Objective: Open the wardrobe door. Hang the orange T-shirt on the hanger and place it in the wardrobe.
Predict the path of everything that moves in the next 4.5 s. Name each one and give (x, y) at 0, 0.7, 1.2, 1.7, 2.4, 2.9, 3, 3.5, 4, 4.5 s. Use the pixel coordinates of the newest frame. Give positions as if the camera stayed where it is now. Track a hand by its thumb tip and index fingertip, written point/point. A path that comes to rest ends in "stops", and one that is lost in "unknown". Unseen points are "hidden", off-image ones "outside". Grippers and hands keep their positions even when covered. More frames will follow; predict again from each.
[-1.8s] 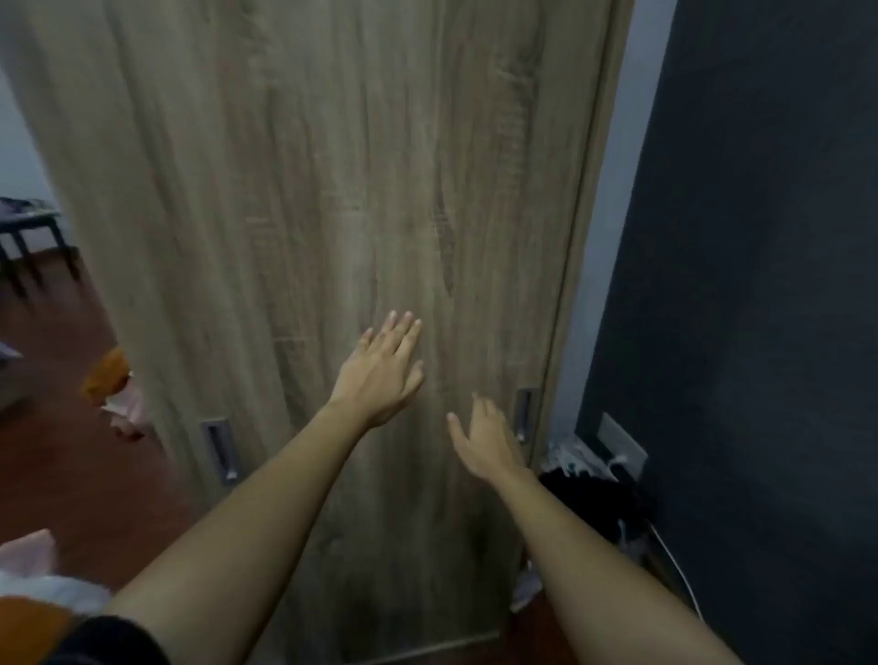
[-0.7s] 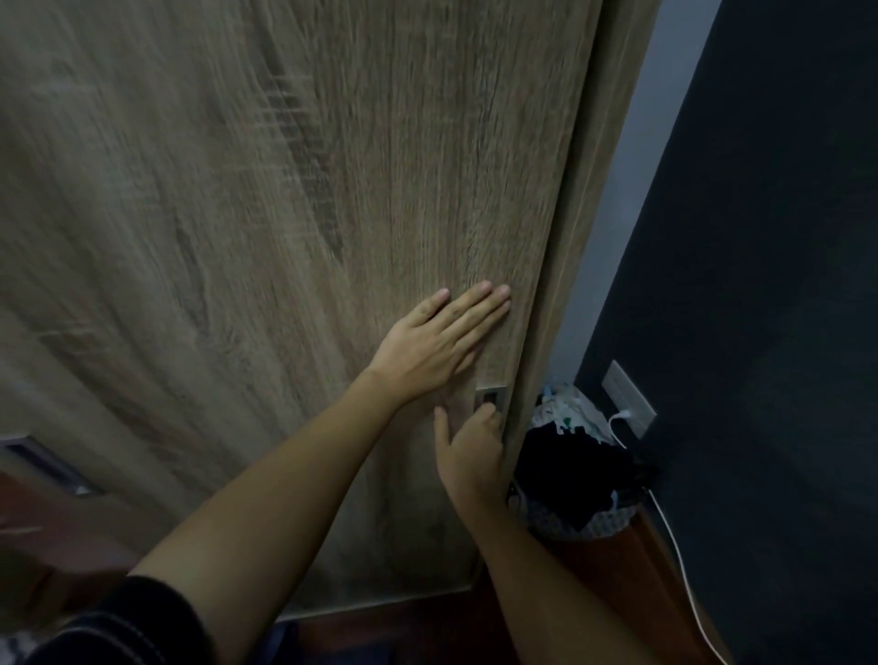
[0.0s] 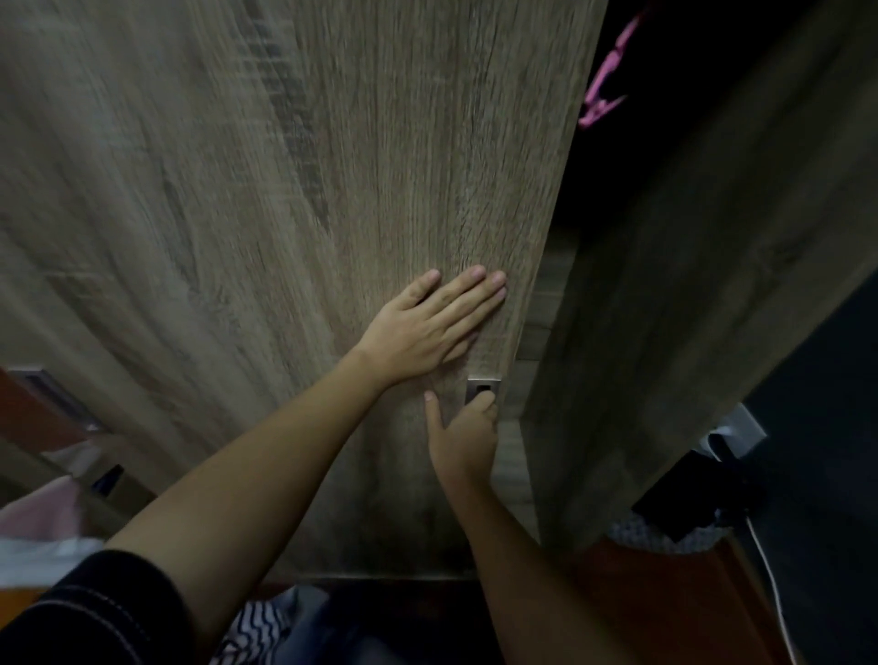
wooden sliding wardrobe door: (281, 247) (50, 255) outside outside outside stops
orange T-shirt: (19, 603) (19, 603) (19, 603) (19, 603) outside outside outside (195, 509) (452, 496) (472, 469)
left hand: (477, 324)/(503, 283) (241, 319)/(237, 275) (182, 316)/(171, 272) (110, 363)/(115, 310) outside outside outside outside (444, 375)/(416, 332) (361, 364)/(317, 333)
right hand: (432, 391)/(471, 394) (228, 390)/(279, 396) (180, 392)/(235, 392) (171, 444)/(221, 422) outside outside outside outside/(266, 107) (509, 216)/(484, 234) (584, 285)/(587, 273)

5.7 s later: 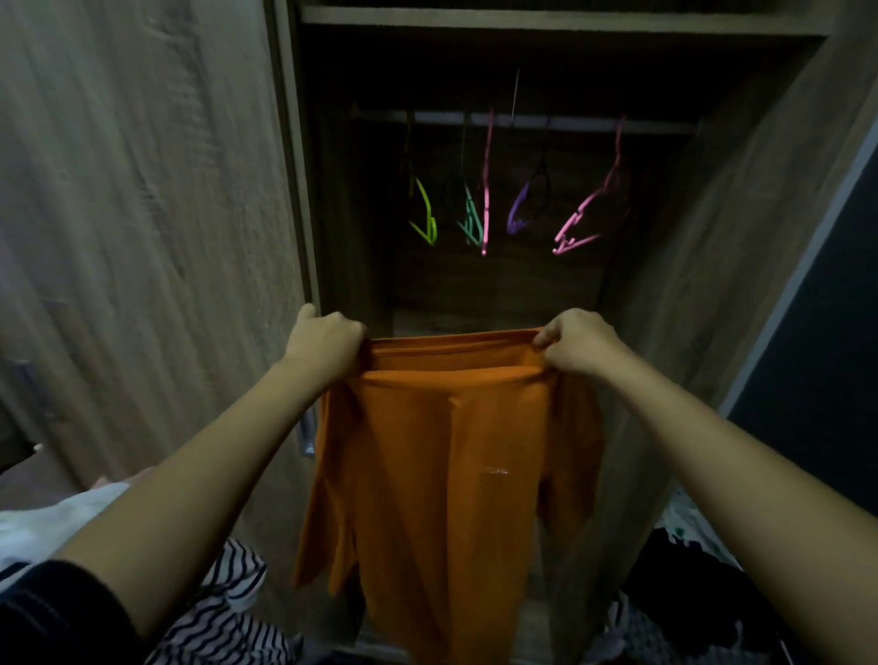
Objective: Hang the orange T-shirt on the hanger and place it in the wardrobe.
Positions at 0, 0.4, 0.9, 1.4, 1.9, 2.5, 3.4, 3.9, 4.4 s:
orange T-shirt: (453, 480) (451, 475) (451, 430) (506, 368) (499, 381) (446, 493) (444, 443) (499, 453) (503, 422)
lime green hanger: (423, 208) (423, 208) (423, 208) (416, 183) (404, 169) (372, 356) (393, 357) (425, 313) (449, 302)
left hand: (363, 345)/(363, 331) (346, 326)/(367, 323) (389, 259)/(393, 248) (431, 186)/(408, 195) (414, 179)/(406, 183) (321, 373)/(321, 372) (331, 382)/(341, 374) (423, 448)/(404, 435) (467, 422)/(469, 380)
right hand: (544, 348)/(533, 331) (542, 364)/(507, 328) (519, 304)/(479, 283) (524, 281)/(485, 255) (533, 301)/(491, 275) (477, 395)/(450, 360) (399, 324)/(402, 315) (429, 266)/(443, 272) (464, 249)/(475, 263)

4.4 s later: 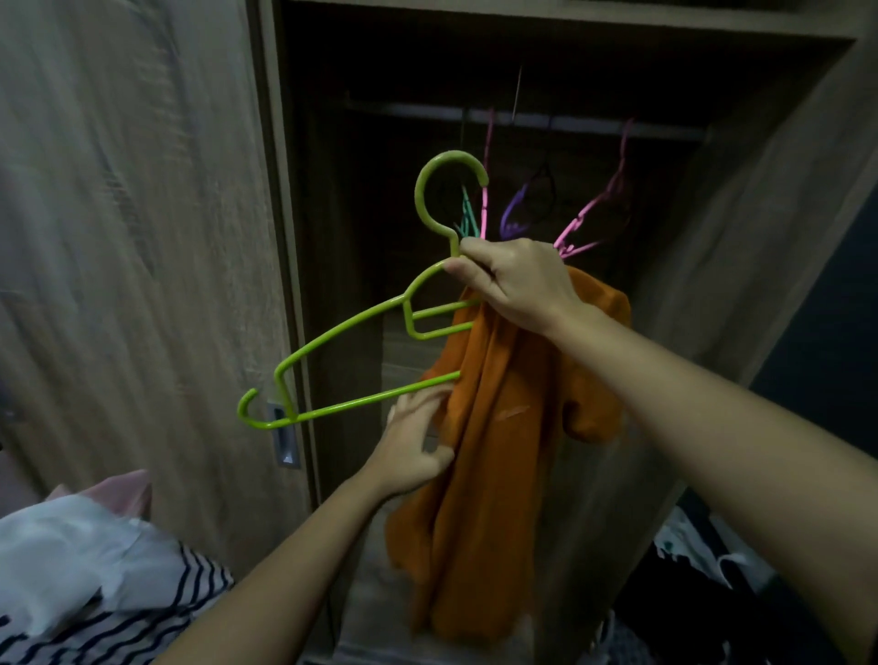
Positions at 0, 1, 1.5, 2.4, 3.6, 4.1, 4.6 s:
orange T-shirt: (494, 446) (475, 486) (451, 479) (428, 457) (448, 443) (452, 435) (425, 443)
lime green hanger: (439, 313) (495, 336) (462, 317) (455, 293) (479, 269) (490, 272) (450, 272)
left hand: (455, 442)/(459, 395) (397, 362)/(396, 332) (383, 329)/(376, 332) (360, 297)/(378, 284) (324, 287)/(337, 292) (296, 413)/(296, 395) (345, 288)/(331, 296)
right hand: (457, 256)/(469, 271) (515, 303)/(518, 319) (540, 305)/(538, 318) (546, 288)/(529, 294) (556, 263)/(546, 272) (566, 261)/(556, 272) (538, 278)/(542, 257)

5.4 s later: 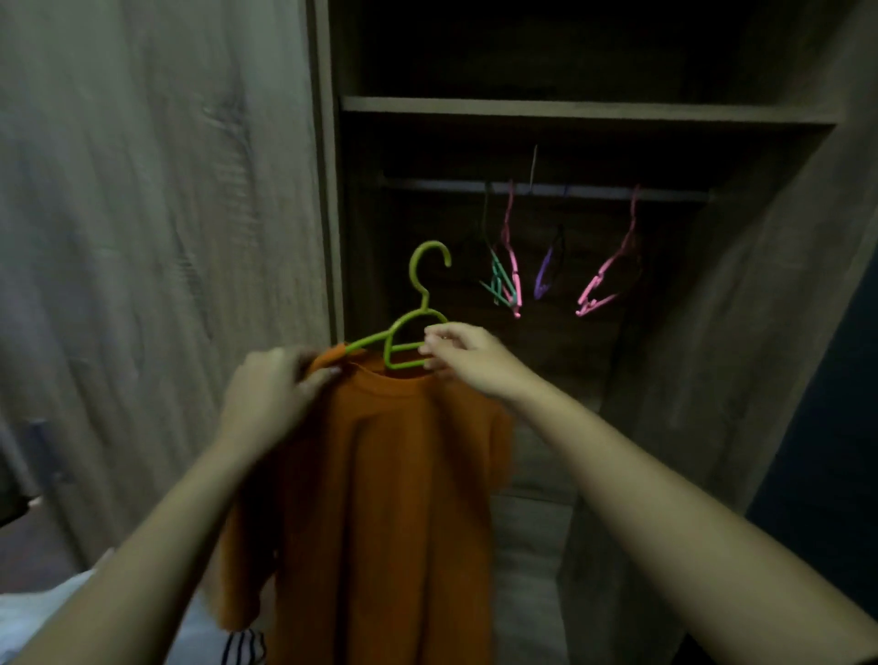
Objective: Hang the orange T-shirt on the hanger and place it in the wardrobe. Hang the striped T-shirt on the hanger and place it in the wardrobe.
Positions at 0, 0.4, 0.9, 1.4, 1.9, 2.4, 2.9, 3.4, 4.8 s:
orange T-shirt: (384, 514) (390, 490) (422, 381) (416, 374) (401, 398) stops
lime green hanger: (412, 343) (409, 296) (417, 206) (415, 218) (411, 224) stops
striped collared T-shirt: (41, 617) (41, 617) (41, 617) (41, 617) (41, 617) (41, 617) (41, 617) outside (376, 598)
left hand: (340, 360)/(330, 365) (401, 370)/(389, 337) (449, 274)/(429, 232) (443, 282)/(426, 247) (379, 345)/(367, 314) (215, 519)/(207, 488) outside outside (209, 457)/(230, 446)
right hand: (424, 336)/(416, 337) (380, 310)/(404, 297) (414, 221)/(411, 218) (412, 231)/(405, 238) (407, 290)/(402, 291) (265, 481)/(262, 486) outside/(78, 618) (53, 634)/(68, 613) (487, 407)/(459, 401)

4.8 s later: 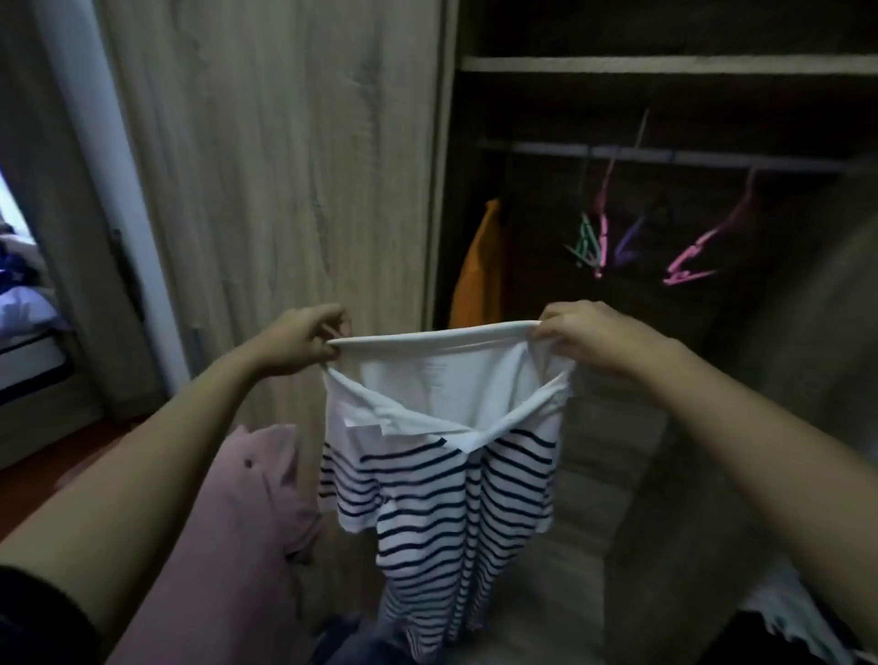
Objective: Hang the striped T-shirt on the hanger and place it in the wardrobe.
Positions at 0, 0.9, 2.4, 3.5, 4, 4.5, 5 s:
striped collared T-shirt: (446, 473) (595, 491) (635, 371) (572, 449) (572, 430) (649, 452) (627, 471)
mint green hanger: (584, 240) (584, 240) (585, 226) (453, 355) (520, 362) (571, 289) (627, 355)
left hand: (329, 351)/(347, 342) (493, 321)/(494, 328) (587, 209)/(581, 208) (426, 350)/(413, 370) (500, 352)/(487, 366) (555, 458)/(547, 430) (504, 360)/(512, 356)
right hand: (559, 347)/(534, 340) (719, 373)/(676, 379) (676, 294)/(640, 282) (613, 360)/(594, 335) (551, 332)/(549, 323) (610, 259)/(636, 269) (665, 329)/(679, 340)

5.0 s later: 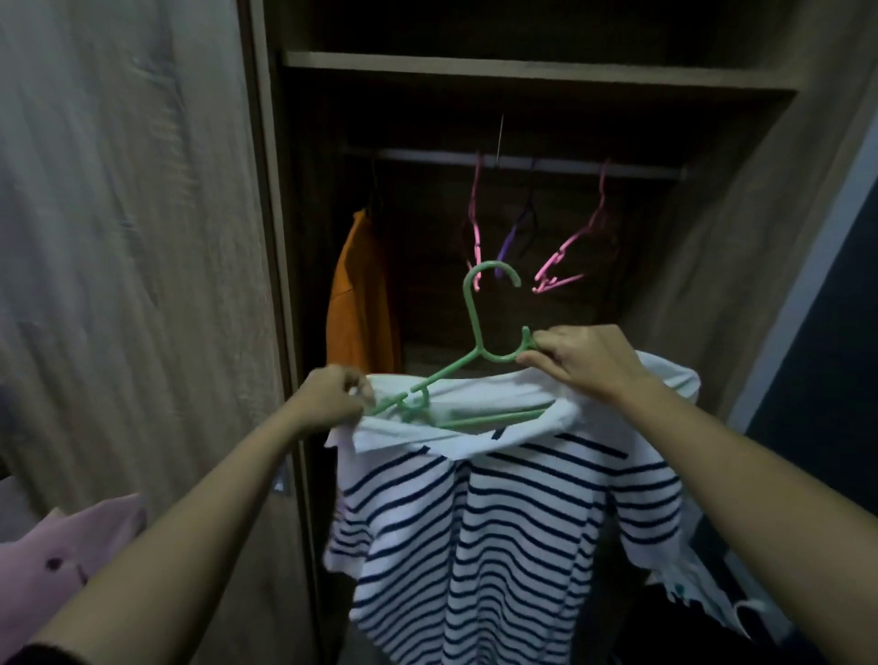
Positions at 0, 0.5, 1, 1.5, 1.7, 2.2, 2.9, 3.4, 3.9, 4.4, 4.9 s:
striped collared T-shirt: (494, 507) (457, 483) (461, 468) (473, 470) (459, 473) (328, 457) (425, 358) (411, 344) (397, 346) stops
mint green hanger: (487, 377) (482, 320) (477, 294) (484, 279) (456, 289) (365, 275) (408, 186) (415, 186) (415, 162) hidden hidden
left hand: (367, 393)/(376, 387) (418, 338)/(397, 326) (386, 309)/(395, 297) (333, 357)/(339, 329) (342, 332)/(354, 317) (315, 304)/(289, 317) (423, 253)/(417, 213) (434, 253)/(420, 213) (374, 236)/(365, 212) (45, 479)/(32, 457) outside
right hand: (518, 347)/(540, 354) (511, 310)/(542, 314) (570, 298)/(561, 295) (583, 289)/(577, 289) (551, 293)/(546, 294) (370, 272)/(367, 295) (403, 208)/(396, 213) (412, 222)/(409, 226) (406, 190)/(394, 178) (135, 410)/(129, 405) outside

